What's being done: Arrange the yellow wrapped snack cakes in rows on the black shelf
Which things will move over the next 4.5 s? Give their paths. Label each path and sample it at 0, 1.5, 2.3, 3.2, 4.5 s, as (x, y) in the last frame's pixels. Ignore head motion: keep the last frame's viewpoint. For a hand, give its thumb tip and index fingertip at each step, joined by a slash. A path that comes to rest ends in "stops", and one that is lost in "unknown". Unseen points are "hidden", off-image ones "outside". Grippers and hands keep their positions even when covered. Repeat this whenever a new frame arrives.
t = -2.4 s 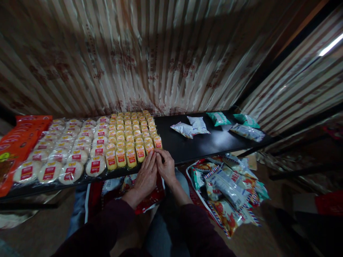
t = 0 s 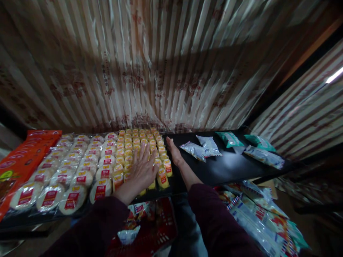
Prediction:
left hand: (156, 163)/(156, 150) (156, 145)/(154, 140) (160, 159)/(159, 150) (170, 194)/(173, 176) (157, 160)/(157, 149)
right hand: (172, 139)/(166, 137) (166, 131)/(159, 130) (169, 137)/(161, 135) (181, 153)/(172, 146) (169, 132)/(163, 131)

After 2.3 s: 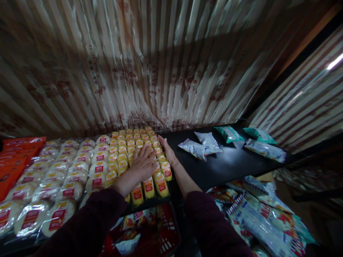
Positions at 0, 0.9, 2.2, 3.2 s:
left hand: (157, 162)/(155, 152) (170, 202)/(172, 180) (154, 163)/(153, 151) (152, 162)/(152, 151)
right hand: (165, 137)/(157, 135) (179, 154)/(169, 146) (166, 132)/(159, 130) (164, 133)/(157, 132)

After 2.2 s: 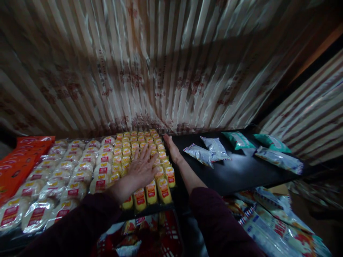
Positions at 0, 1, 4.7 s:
left hand: (158, 168)/(158, 155) (156, 167)/(156, 155) (143, 251)/(146, 250)
right hand: (171, 135)/(164, 134) (170, 137)/(161, 135) (149, 248)/(152, 244)

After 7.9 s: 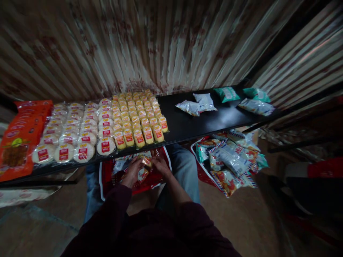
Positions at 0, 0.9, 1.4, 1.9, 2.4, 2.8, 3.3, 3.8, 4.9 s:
yellow wrapped snack cake: (147, 163) (149, 166) (148, 160) (145, 165) (143, 164) (146, 164) (158, 162) (167, 157) (169, 132)
left hand: (144, 160)/(141, 158) (146, 161)/(144, 159) (149, 163)/(146, 163) (142, 165)/(143, 163) (142, 165)/(144, 162) (150, 167)/(147, 167) (161, 166)/(157, 166) (168, 165)/(166, 161) (173, 146)/(175, 136)
right hand: (150, 160)/(151, 161) (151, 163)/(149, 163) (150, 163)/(148, 159) (151, 164)/(147, 161) (152, 163)/(148, 161) (149, 170)/(148, 167) (158, 168)/(156, 165) (173, 160)/(166, 154) (174, 133)/(173, 127)

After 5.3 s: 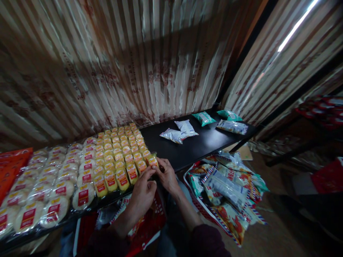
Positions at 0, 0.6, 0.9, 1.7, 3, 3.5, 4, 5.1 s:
left hand: (153, 182)/(157, 171) (150, 183)/(156, 175) (150, 182)/(157, 176) (150, 199)/(159, 198) (141, 222)/(144, 217) (133, 219)/(136, 215) (139, 214)/(136, 202) (135, 212)/(134, 210)
right hand: (154, 166)/(153, 158) (153, 165)/(153, 158) (154, 166)/(154, 158) (155, 170)/(156, 161) (145, 209)/(143, 201) (145, 208)/(145, 204) unknown

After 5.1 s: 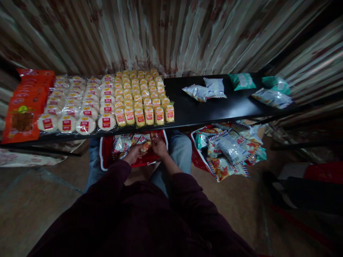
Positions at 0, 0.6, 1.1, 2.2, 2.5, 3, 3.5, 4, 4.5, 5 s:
yellow wrapped snack cake: (145, 147) (145, 146) (146, 145) (146, 147) (147, 145) (138, 143) (144, 147) (139, 140) (131, 121) (129, 120)
left hand: (145, 146)/(144, 145) (143, 145)/(143, 142) (140, 145)/(141, 142) (145, 143)/(143, 142) (147, 145)/(145, 145) (138, 142)/(135, 142) (143, 146)/(141, 144) (138, 143)/(135, 135) (130, 126)/(124, 116) (128, 123)/(124, 115)
right hand: (154, 144)/(151, 140) (150, 142)/(148, 142) (152, 141)/(150, 139) (146, 147)/(146, 148) (147, 147)/(147, 147) (151, 141)/(151, 139) (145, 149)/(145, 145) (141, 144)/(140, 138) (136, 130)/(136, 117) (139, 128)/(134, 117)

